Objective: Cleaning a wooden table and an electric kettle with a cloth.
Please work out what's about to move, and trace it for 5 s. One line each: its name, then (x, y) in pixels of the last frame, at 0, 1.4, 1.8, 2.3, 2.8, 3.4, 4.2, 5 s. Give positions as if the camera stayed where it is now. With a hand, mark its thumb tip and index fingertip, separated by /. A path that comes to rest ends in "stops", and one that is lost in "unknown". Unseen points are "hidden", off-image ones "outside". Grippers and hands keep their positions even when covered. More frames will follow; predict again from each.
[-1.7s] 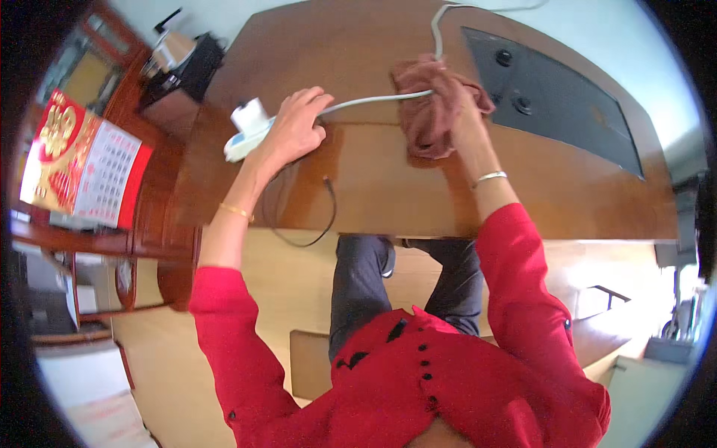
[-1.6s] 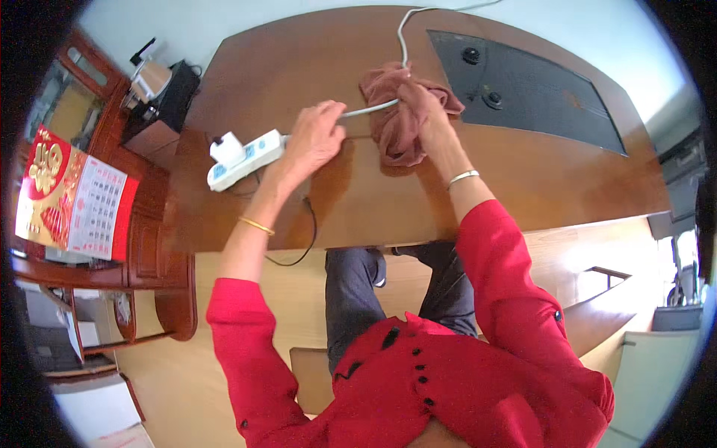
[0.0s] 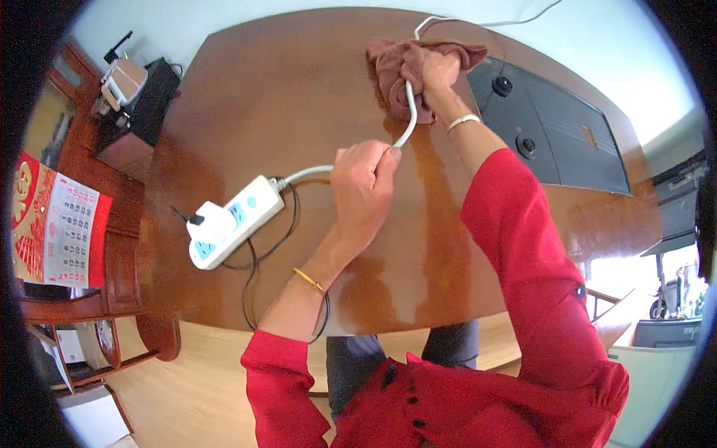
brown cloth: (412, 73) (503, 172) (503, 169) (502, 169) (501, 166) (337, 279) (518, 211) (515, 196)
white power strip with cord: (236, 222) (241, 203) (287, 118) (283, 110) (286, 111) (286, 111) (286, 111) (331, 26)
thin black charging cable: (251, 280) (251, 280) (251, 280) (251, 280) (251, 202) (252, 189) (289, 147) (342, 54)
left hand: (395, 152)/(387, 163) (227, 222)/(212, 200) (265, 138)/(251, 118) (245, 130)/(230, 133) (262, 235)/(262, 234) (255, 228)/(256, 221) (274, 143)/(277, 138) (322, 52)/(310, 41)
right hand: (424, 45)/(421, 53) (488, 185)/(502, 173) (490, 189)/(502, 171) (488, 187)/(500, 172) (485, 184)/(500, 169) (319, 336)/(316, 319) (517, 241)/(527, 227) (514, 238)/(520, 213)

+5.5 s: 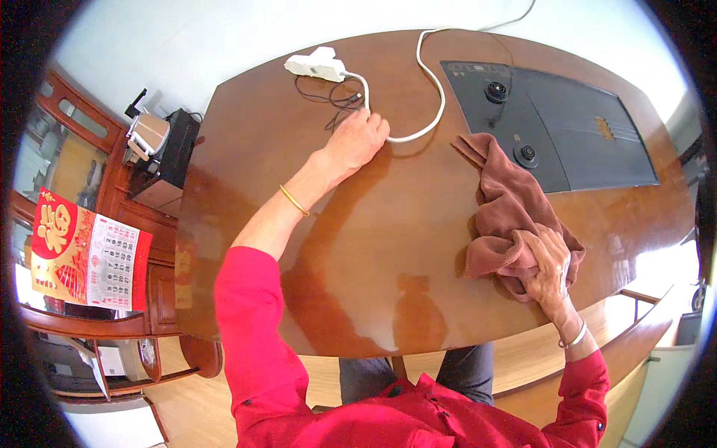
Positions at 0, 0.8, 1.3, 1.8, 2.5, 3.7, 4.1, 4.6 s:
brown cloth: (513, 218) (515, 209) (514, 215) (513, 211) (512, 209) (395, 325) (592, 265) (620, 291)
thin black charging cable: (334, 103) (334, 103) (326, 100) (338, 86) (288, 130) stops
left hand: (373, 137)/(375, 132) (412, 84)/(401, 86) (367, 96)/(370, 88) (319, 77)/(310, 82) (242, 177)/(235, 162) (182, 281)/(179, 274) (183, 272)/(178, 268) (184, 274)/(181, 271)
right hand: (513, 261)/(521, 233) (517, 265)/(524, 235) (518, 255)/(522, 230) (512, 263)/(524, 236) (514, 239)/(523, 213) (406, 372)/(394, 361) (589, 294)/(591, 275) (629, 277)/(625, 273)

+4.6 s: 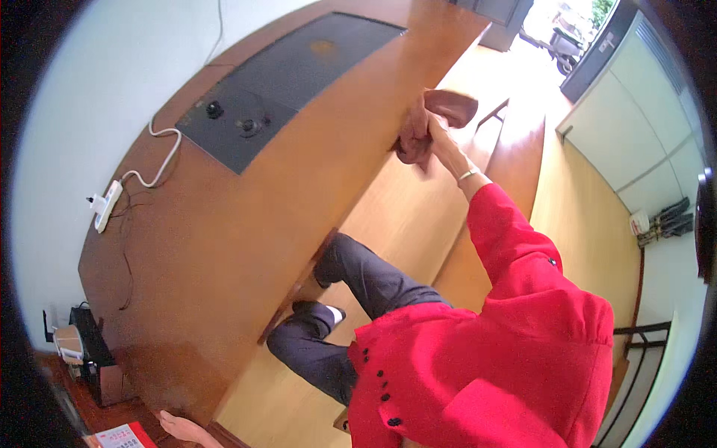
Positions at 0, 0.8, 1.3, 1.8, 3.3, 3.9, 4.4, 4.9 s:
brown cloth: (426, 125) (251, 259) (209, 337) (169, 370) (125, 343) (127, 345) (126, 338) (128, 340)
left hand: (160, 410)/(161, 413) (168, 414)/(168, 417) (167, 421)/(166, 423) (170, 430)/(167, 428) (192, 398)/(191, 398) (90, 376)/(94, 376) (75, 342)/(77, 344) (69, 351)/(69, 351)
right hand: (421, 109)/(416, 111) (292, 286)/(252, 270) (249, 353)/(208, 349) (185, 393)/(163, 380) (140, 366)/(129, 353) (143, 370)/(132, 358) stops

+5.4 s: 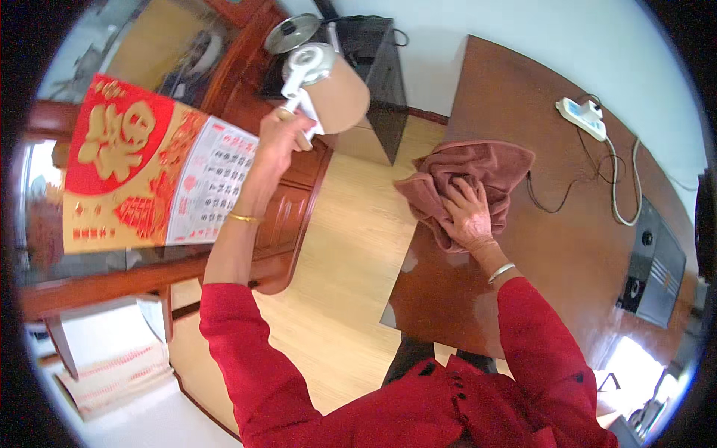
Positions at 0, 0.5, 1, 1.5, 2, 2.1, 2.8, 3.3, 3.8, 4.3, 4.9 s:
brown cloth: (464, 188) (539, 257) (578, 302) (600, 290) (598, 295) (598, 296) (610, 293) (621, 336) (617, 348) (611, 345) (610, 326)
beige electric kettle: (327, 90) (470, 264) (599, 281) (605, 284) (592, 296) (590, 297) (569, 316) (550, 284) (548, 281) (559, 314) (562, 309)
left hand: (315, 120)/(306, 117) (397, 296)/(394, 293) (543, 296)/(545, 291) (554, 301)/(556, 297) (547, 311)/(548, 301) (545, 312)/(546, 303) (535, 314)/(533, 311) (524, 282)/(519, 274) (523, 278)/(522, 267) (533, 306)/(530, 304) (534, 302)/(535, 296)
right hand: (443, 217)/(446, 199) (559, 248)/(549, 240) (559, 319)/(572, 295) (592, 311)/(608, 294) (594, 312)/(608, 298) (595, 312)/(608, 298) (630, 313)/(628, 307) (622, 351)/(631, 334) (627, 356)/(639, 354) (647, 347)/(655, 336) (659, 337)/(663, 327)

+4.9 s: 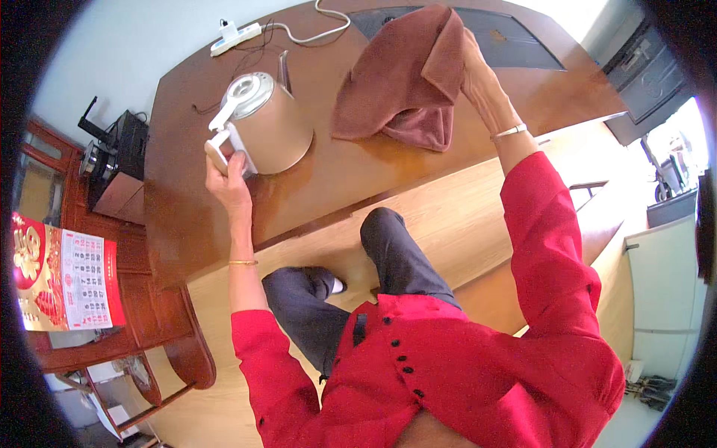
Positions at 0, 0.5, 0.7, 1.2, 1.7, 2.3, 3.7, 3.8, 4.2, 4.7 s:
brown cloth: (403, 78) (435, 98) (426, 99) (422, 66) (415, 43) (386, 75) (371, 100) (336, 116) (349, 109) (350, 89)
beige electric kettle: (267, 123) (274, 120) (270, 121) (269, 122) (266, 123) (259, 128) (262, 127) (242, 146) (254, 134) (261, 126)
left hand: (235, 152)/(230, 147) (242, 147)/(236, 140) (239, 149)/(232, 144) (239, 149)/(232, 145) (238, 153)/(228, 142) (233, 160)/(223, 148) (236, 154)/(231, 155) (219, 171)/(213, 173) (226, 162)/(220, 163) (234, 156)/(228, 157)
right hand: outside (436, 62)/(421, 53) (429, 65)/(418, 63) (419, 53)/(406, 41) (385, 61)/(370, 40) (377, 87)/(357, 72) (310, 116)/(301, 111) (311, 129)/(296, 125) (329, 133)/(322, 117) (291, 95)/(287, 89)

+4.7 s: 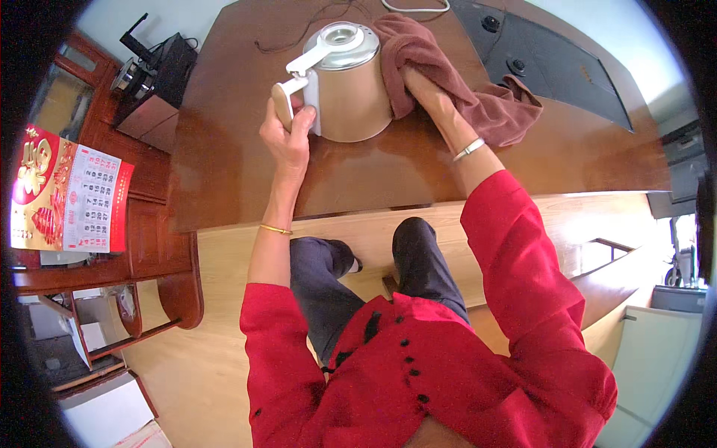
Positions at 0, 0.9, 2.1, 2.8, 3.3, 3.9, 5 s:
brown cloth: (450, 78) (464, 110) (426, 119) (406, 108) (406, 119) (415, 131) (439, 94)
beige electric kettle: (348, 83) (354, 83) (333, 75) (336, 40) (339, 47) (344, 53) (333, 62)
left hand: (307, 107)/(298, 105) (311, 103)/(304, 101) (306, 104)/(296, 104) (309, 101)/(307, 86) (308, 99)/(306, 88) (329, 105)/(323, 94) (345, 96)/(302, 67)
right hand: (386, 61)/(381, 52) (430, 113)/(422, 110) (381, 132)/(380, 117) (353, 128)/(314, 116) (333, 123)/(309, 103) (370, 135)/(361, 111) (380, 78)/(382, 67)

